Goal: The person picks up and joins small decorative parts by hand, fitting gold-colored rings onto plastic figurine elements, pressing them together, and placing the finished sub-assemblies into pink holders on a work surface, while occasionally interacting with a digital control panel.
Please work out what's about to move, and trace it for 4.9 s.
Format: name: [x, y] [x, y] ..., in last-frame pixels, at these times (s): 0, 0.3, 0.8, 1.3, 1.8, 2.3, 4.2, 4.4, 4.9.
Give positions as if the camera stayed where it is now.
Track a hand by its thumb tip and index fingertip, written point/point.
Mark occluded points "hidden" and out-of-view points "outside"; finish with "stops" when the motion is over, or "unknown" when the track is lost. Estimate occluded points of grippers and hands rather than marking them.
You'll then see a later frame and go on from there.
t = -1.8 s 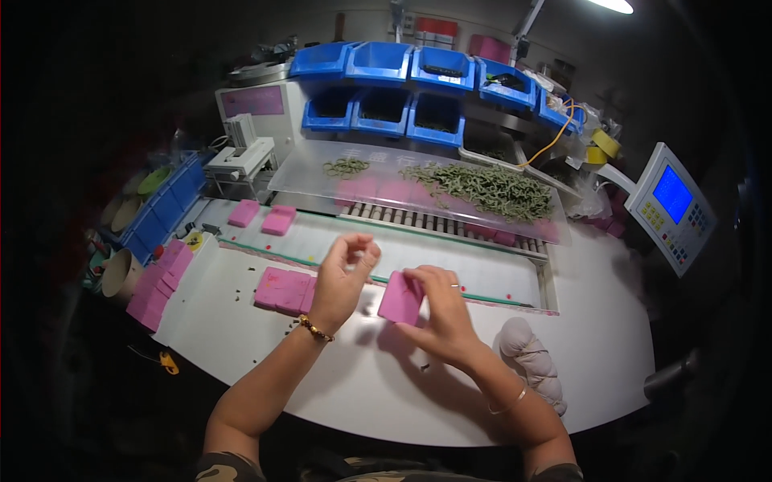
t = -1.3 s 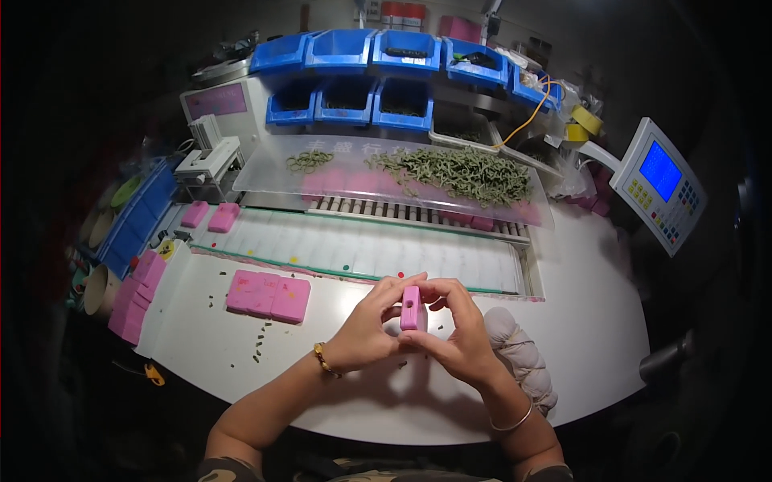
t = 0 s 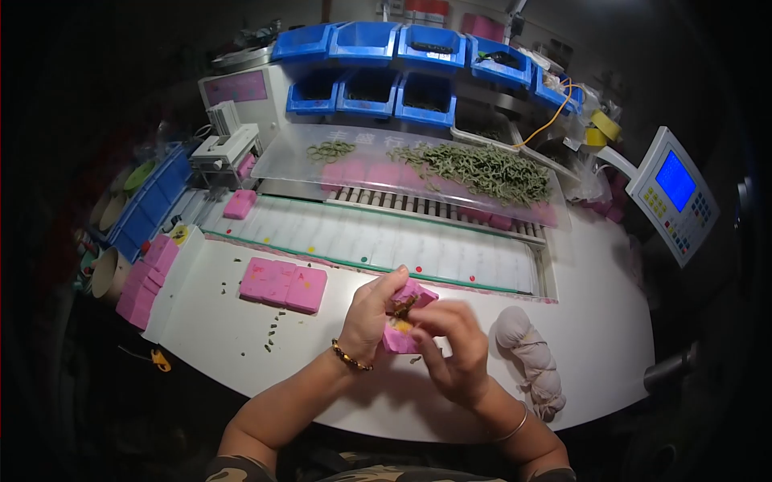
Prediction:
pink rubber mold: [405, 318] [413, 327] [395, 299] [421, 341] [414, 330] [418, 344] [433, 295] [423, 298] [436, 322]
white cloth powder bag: [531, 360] [531, 360] [531, 360] [531, 360] [531, 360] [531, 360] [531, 360] [531, 360] [547, 313]
green wax ring: [404, 308] [414, 320] [409, 322] [445, 297] [442, 305] [436, 303] hidden hidden hidden
left hand: [393, 265]/[411, 285] [408, 275]/[423, 296] [375, 260]/[398, 273] [436, 311]/[442, 308] [427, 317]/[431, 310] [435, 317]/[428, 318] [426, 260]/[438, 280] [411, 258]/[427, 272] [423, 279]/[435, 286]
right hand: [411, 334]/[416, 311] [426, 321]/[435, 305] [422, 335]/[427, 329] [453, 317]/[457, 317] [448, 324]/[458, 309] [447, 313]/[448, 294] [442, 340]/[424, 312] [489, 346]/[483, 313] [524, 327]/[523, 291]

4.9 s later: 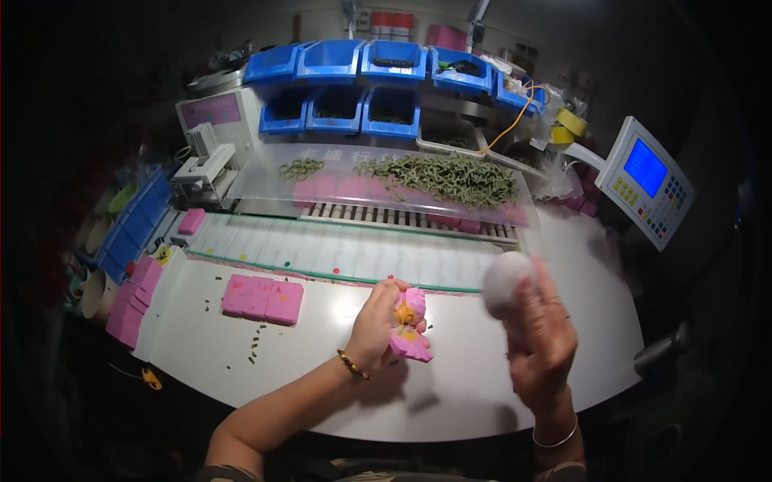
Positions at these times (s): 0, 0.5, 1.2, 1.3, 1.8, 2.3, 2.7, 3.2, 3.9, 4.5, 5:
pink rubber mold: [409, 325] [403, 321] [407, 327] [404, 331] [393, 311] [299, 229] stops
pink rubber mold: [285, 302] [285, 302] [285, 302] [285, 302] [285, 302] [285, 302] [290, 301] [422, 346] [414, 307] [383, 306] [379, 329]
white cloth powder bag: [516, 308] [434, 346] [512, 350] stops
green wax ring: hidden hidden hidden hidden hidden hidden hidden hidden [413, 315] [397, 320] [385, 324]
left hand: [396, 285]/[409, 292] [391, 286]/[399, 288] [398, 315]/[408, 305] [401, 325]/[405, 307] [400, 337]/[386, 309] [309, 243]/[296, 230] [292, 321]/[307, 275] [422, 364]/[451, 311] [418, 340]/[416, 283] [372, 281]/[387, 271] [375, 285]/[383, 299]
right hand: [498, 325]/[491, 289] [445, 357]/[410, 332] [419, 335]/[423, 311] [416, 335]/[422, 317] [407, 327]/[414, 299] [409, 329]/[417, 283] [412, 337]/[415, 294] [431, 333]/[422, 299] [430, 327]/[428, 285] [389, 360]/[399, 329] [397, 339]/[404, 309]

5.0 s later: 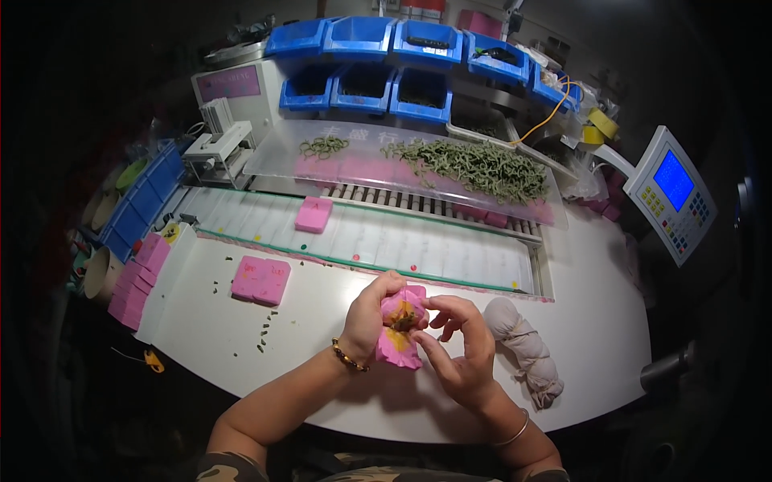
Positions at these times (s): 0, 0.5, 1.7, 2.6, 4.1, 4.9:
pink rubber mold: [402, 327] [402, 327] [419, 333] [416, 339] [436, 294] [412, 307]
green wax ring: [404, 318] [432, 331] [442, 312] [444, 302] hidden hidden
left hand: [397, 277]/[404, 292] [398, 279]/[404, 291] [435, 317]/[438, 306] [433, 313]/[434, 291] [427, 245]/[430, 261] [398, 251]/[426, 283]
right hand: [418, 336]/[429, 306] [434, 335]/[453, 315] [456, 310]/[458, 322] [457, 309]/[459, 309] [435, 329]/[443, 301] [441, 358]/[425, 337]

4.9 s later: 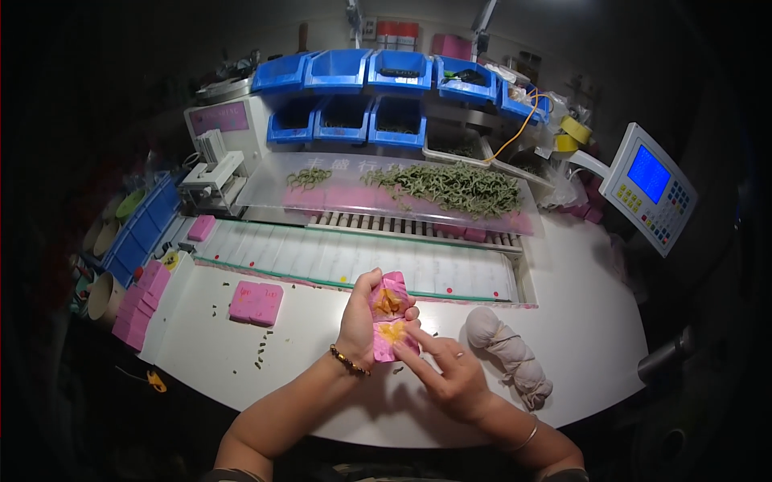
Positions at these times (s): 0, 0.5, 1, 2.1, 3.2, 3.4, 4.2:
pink rubber mold: [391, 317] [411, 338] [404, 334] [397, 328] [415, 341] [382, 309] [300, 240]
white cloth powder bag: [510, 355] [501, 329] [474, 326] [487, 350] [516, 355] stops
left hand: [378, 269]/[406, 297] [395, 296]/[419, 312] [386, 293]/[409, 301] [389, 305]/[400, 309] [406, 366]/[415, 332] [384, 325]/[370, 300] [270, 326]/[280, 281]
right hand: [426, 366]/[408, 346] [510, 341]/[504, 301] [472, 346]/[456, 310] [469, 350]/[462, 313] [433, 321]/[425, 299] [439, 307]/[448, 271] [433, 320]/[446, 276]

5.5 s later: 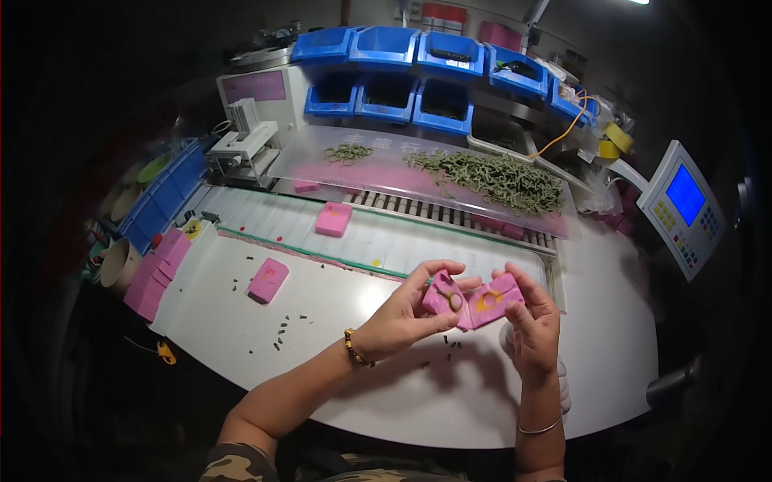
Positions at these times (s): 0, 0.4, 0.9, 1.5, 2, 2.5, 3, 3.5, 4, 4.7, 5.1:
pink rubber mold: [470, 302] [476, 305] [454, 332] [447, 295] [464, 314] [428, 328] [433, 338] [413, 318] [433, 359] [438, 348] [441, 349]
green wax ring: [455, 300] hidden hidden hidden hidden [422, 324] [439, 328] [451, 314] [457, 305] [456, 306] [459, 317]
left hand: [456, 324]/[462, 270] [463, 349]/[461, 303] [449, 300]/[460, 307] [445, 299]/[438, 267] [461, 322]/[449, 293] [419, 283]/[429, 304] [426, 293]/[429, 297] [402, 268]/[416, 293] [451, 317]/[458, 320] [449, 319]/[451, 318] [445, 324]/[448, 318]
right hand: [502, 305]/[504, 269] [492, 300]/[490, 272] [459, 324]/[452, 295] [469, 307]/[463, 285] [481, 309]/[469, 294] [428, 345]/[458, 285] [445, 335]/[457, 295] [465, 329]/[476, 325] [466, 335]/[468, 337] [456, 330]/[465, 326] [460, 327]/[462, 306]

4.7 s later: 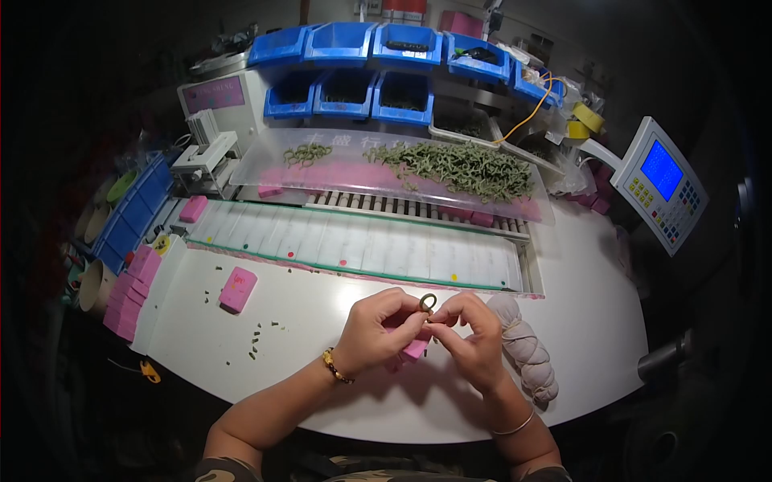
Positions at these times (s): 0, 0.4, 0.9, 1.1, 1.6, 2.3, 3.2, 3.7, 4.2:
pink rubber mold: [410, 348] [411, 350] [404, 368] [403, 367] [402, 359] [404, 361] [408, 348] [410, 340] [411, 339]
green wax ring: [428, 302] [432, 313] [442, 313] [439, 311] [431, 303] [430, 305] [434, 325] [433, 314] [434, 314]
left hand: [422, 316]/[424, 314] [418, 322]/[420, 315] [427, 326]/[433, 328] [428, 324]/[432, 329] [425, 317]/[423, 323] [424, 322]/[421, 325] [414, 323]/[429, 314] [418, 315]/[421, 303] [419, 317]/[421, 309]
right hand: [430, 326]/[438, 322] [433, 323]/[435, 302] [435, 317]/[435, 307] [440, 312]/[434, 298] [455, 297]/[435, 290] [441, 311]/[430, 295] [436, 328]/[448, 308] [443, 315]/[461, 303] [443, 313]/[462, 299]

